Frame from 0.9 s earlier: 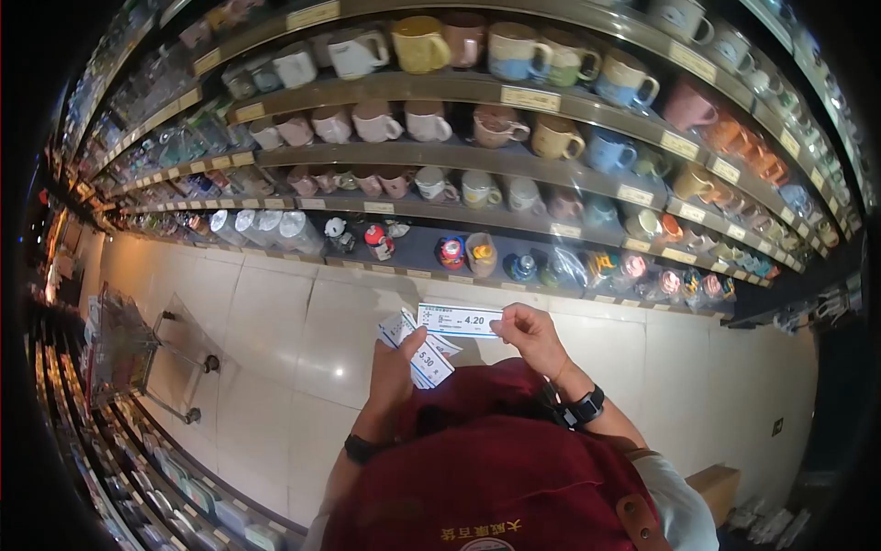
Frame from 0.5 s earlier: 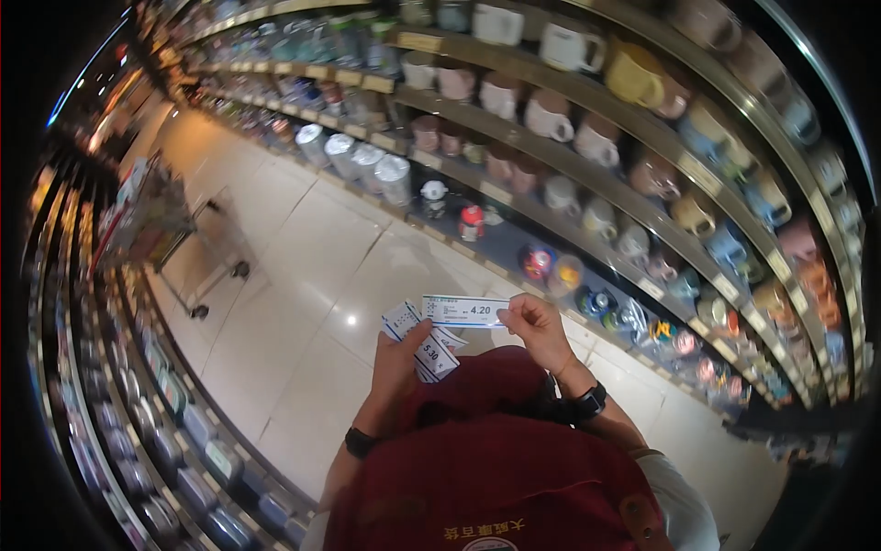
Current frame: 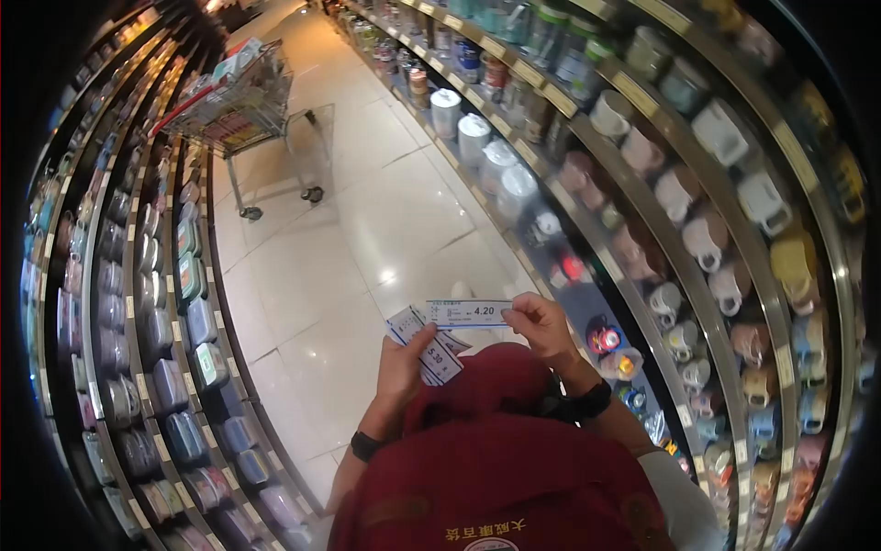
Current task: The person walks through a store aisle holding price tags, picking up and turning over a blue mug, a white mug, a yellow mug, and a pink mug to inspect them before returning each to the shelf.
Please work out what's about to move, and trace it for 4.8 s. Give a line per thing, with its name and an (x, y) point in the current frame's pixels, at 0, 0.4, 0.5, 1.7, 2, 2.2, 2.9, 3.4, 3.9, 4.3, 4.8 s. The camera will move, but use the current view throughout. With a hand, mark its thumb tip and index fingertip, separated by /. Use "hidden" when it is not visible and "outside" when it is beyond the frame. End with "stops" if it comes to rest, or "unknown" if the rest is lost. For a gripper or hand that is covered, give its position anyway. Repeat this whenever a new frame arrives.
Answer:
white 4.20 price tag: (468, 314) (389, 153) (383, 148) (337, 44) outside outside outside outside outside outside outside
bunch of price tags: (425, 347) (358, 181) (354, 175) (290, 68) (288, 35) (288, 25) (292, 1) outside outside outside outside
left hand: (430, 325)/(435, 319) (361, 165)/(365, 165) (356, 160)/(360, 161) (292, 61)/(295, 62) (287, 32)/(290, 32) (287, 23)/(290, 23) outside outside outside outside outside
right hand: (507, 314)/(508, 314) (414, 149)/(417, 154) (408, 143)/(411, 149) (348, 39)/(350, 42) outside outside outside outside outside outside outside

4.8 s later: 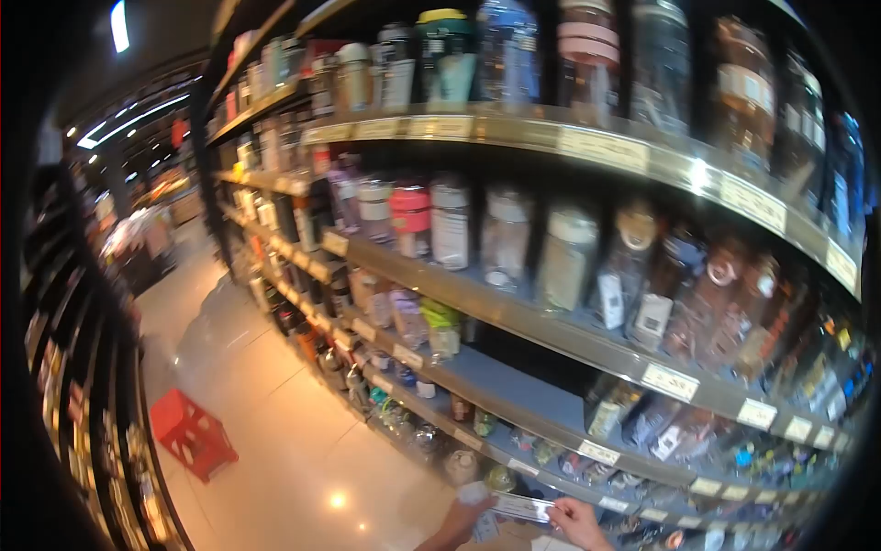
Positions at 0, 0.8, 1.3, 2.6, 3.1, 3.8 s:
white 4.20 price tag: (523, 508) (621, 537) outside hidden hidden hidden
bunch of price tags: (479, 508) (606, 510) (692, 548) hidden hidden hidden
left hand: (494, 500)/(491, 491) (616, 521)/(613, 516) outside unknown
right hand: (551, 510)/(549, 512) outside outside unknown

